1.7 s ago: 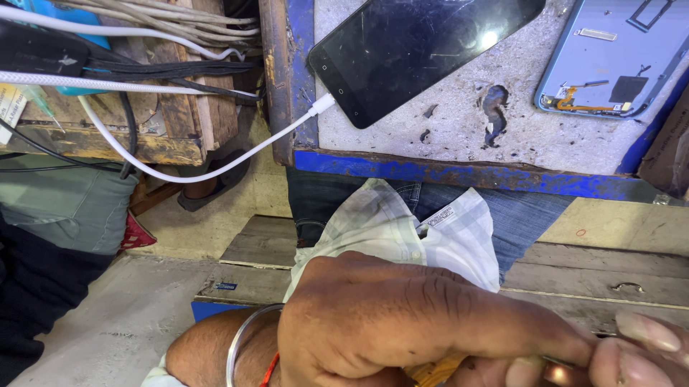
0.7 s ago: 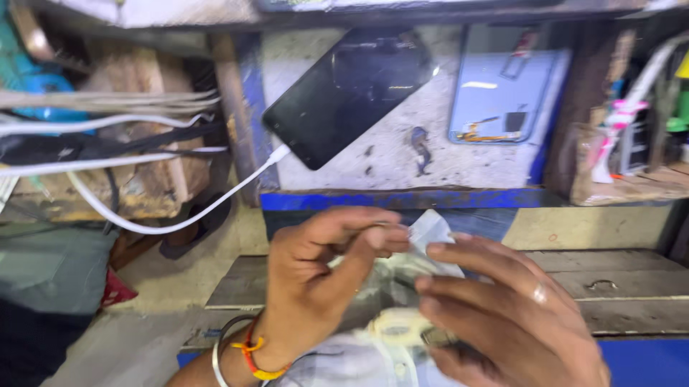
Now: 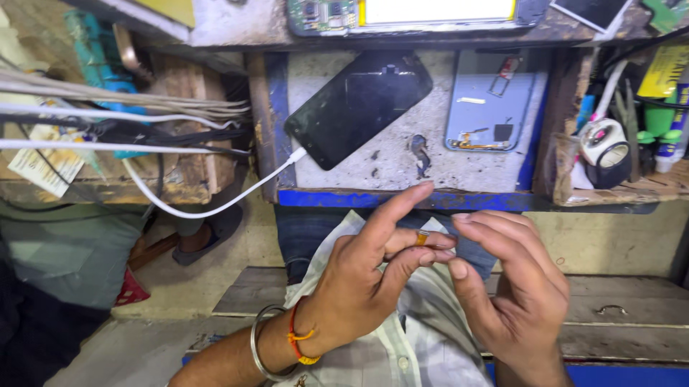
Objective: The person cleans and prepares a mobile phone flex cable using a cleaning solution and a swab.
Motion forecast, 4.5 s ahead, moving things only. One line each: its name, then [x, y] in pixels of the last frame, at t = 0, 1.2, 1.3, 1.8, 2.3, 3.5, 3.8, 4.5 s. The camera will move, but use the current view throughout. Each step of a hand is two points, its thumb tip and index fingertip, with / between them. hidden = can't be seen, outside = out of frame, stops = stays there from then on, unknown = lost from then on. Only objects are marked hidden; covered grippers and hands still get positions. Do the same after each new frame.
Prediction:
orange flex cable: [422, 239] [467, 225] [470, 221] [436, 229] [435, 224] [408, 256] [404, 260] [425, 239]
left hand: [423, 251]/[417, 183] [374, 228]/[355, 243] [401, 252]/[388, 224] [386, 208]/[419, 222] [389, 215]/[415, 214] [402, 225]/[410, 221] [406, 228]/[414, 226] [414, 238]/[414, 244]
right hand: [458, 255]/[477, 224] [526, 224]/[519, 223] [515, 223]/[507, 222] [489, 233]/[480, 233] [489, 230]/[478, 230] [420, 285]/[422, 283] [408, 293]/[414, 289] [435, 244]/[441, 225]

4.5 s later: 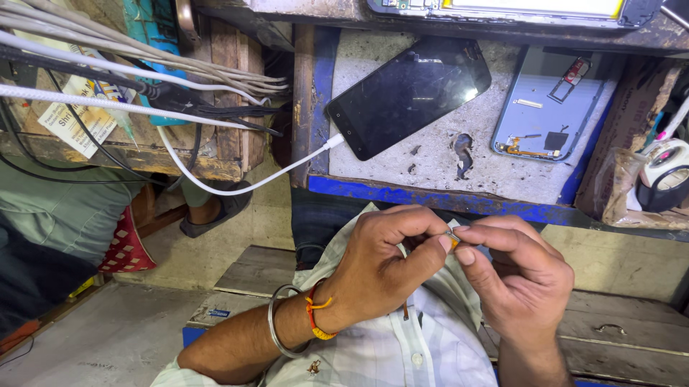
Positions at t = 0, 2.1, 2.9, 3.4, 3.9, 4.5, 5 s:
orange flex cable: [452, 243] [453, 200] [446, 196] [445, 193] [444, 193] [442, 197] [436, 206]
metal tweezers: hidden hidden [562, 250] [519, 238] [515, 234] stops
left hand: [444, 242]/[442, 247] [443, 203]/[450, 207] [440, 194]/[443, 195] stops
right hand: [460, 249]/[469, 231] outside [531, 243]/[532, 219] [491, 224]/[504, 217] [488, 219]/[502, 212] [478, 214]/[497, 213] [471, 215]/[495, 212]

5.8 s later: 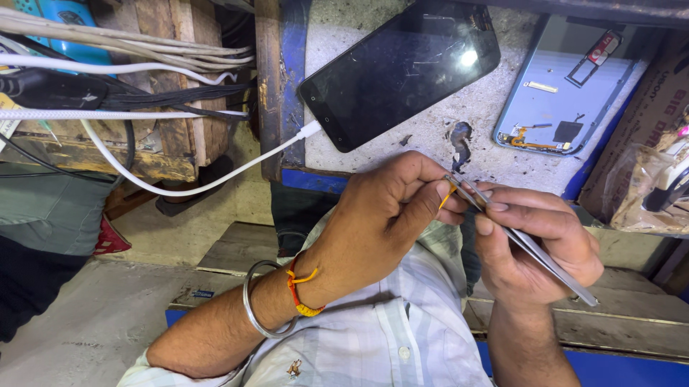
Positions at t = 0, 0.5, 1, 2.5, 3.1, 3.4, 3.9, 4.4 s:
right hand: [482, 214]/[507, 211] [496, 217]/[519, 213] [494, 215]/[515, 212] [496, 220]/[519, 213] [494, 212]/[514, 211] [492, 210]/[513, 212] stops

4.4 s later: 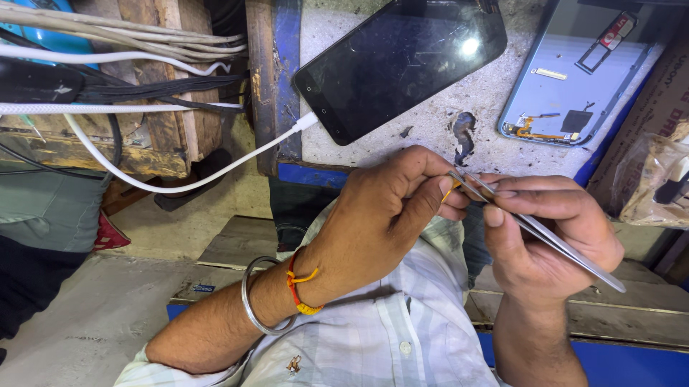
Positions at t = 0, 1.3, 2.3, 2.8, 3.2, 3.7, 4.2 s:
right hand: [495, 206]/[516, 207] [501, 213]/[523, 209] [487, 205]/[509, 201] [495, 205]/[519, 202] [492, 203]/[516, 204] [485, 206]/[511, 202] [482, 210]/[512, 206]

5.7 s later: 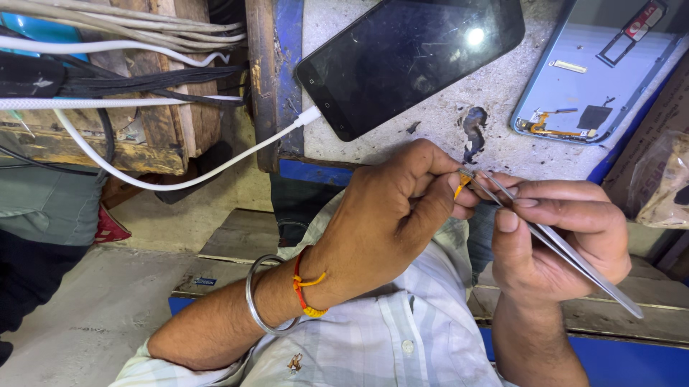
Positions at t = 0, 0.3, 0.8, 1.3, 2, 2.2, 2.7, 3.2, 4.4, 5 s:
orange flex cable: [461, 186] [460, 186] [459, 185] [456, 185] [455, 186] [459, 188] [450, 226] [450, 189] [415, 219] [434, 250]
metal tweezers: [551, 240] [542, 238] [552, 236] [544, 237] [556, 241] [593, 225] outside hidden hidden outside
white and pink toothbrush: hidden hidden hidden hidden hidden hidden outside outside outside [569, 234]
left hand: [453, 183]/[457, 181] [455, 185]/[456, 180] [453, 184]/[457, 179] [452, 183]/[458, 177] [449, 183]/[456, 178] [451, 186]/[455, 177] [479, 202]/[497, 187] [475, 163]/[493, 135] [471, 166]/[488, 153] [472, 200]/[495, 177]
right hand: [508, 210]/[537, 207] [498, 203]/[526, 204] [497, 202]/[527, 201] [492, 197]/[519, 200] [500, 201]/[525, 201] [539, 243]/[537, 210] outside outside outside [543, 229]/[542, 212]

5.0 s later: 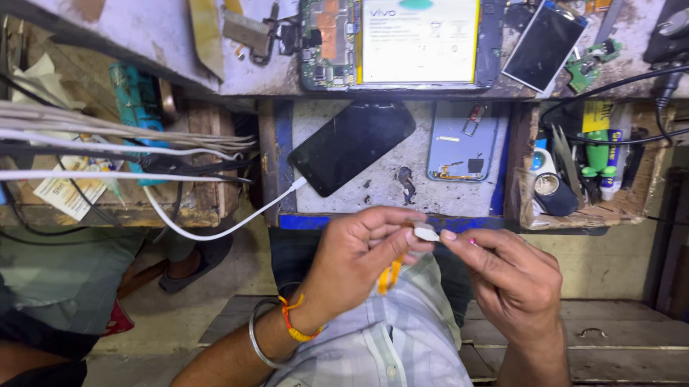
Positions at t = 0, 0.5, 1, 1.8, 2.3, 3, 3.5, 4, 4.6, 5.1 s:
orange flex cable: [391, 273] [400, 301] [401, 296] [408, 320] [401, 321] [405, 324] [406, 329] [401, 305] [427, 270] [411, 281]
white and pink toothbrush: [458, 239] [453, 255] [514, 278] [470, 271] [475, 265] [460, 267] [457, 267] [505, 279] [468, 273] [493, 250]
left hand: [408, 233]/[422, 217] [423, 260]/[439, 249] [417, 261]/[437, 242] [429, 278]/[451, 256] [425, 281]/[446, 258] [429, 287]/[449, 264] [431, 287]/[449, 269] [411, 269]/[438, 253] [427, 279]/[434, 255] [357, 251]/[347, 241]
right hand: [465, 250]/[450, 233] [473, 267]/[447, 251] [506, 263]/[503, 258] [467, 272]/[455, 264] [471, 275]/[459, 265] [463, 282]/[452, 268] [461, 276]/[453, 266] [522, 276]/[526, 258] [456, 270]/[467, 254] [457, 266]/[462, 265]

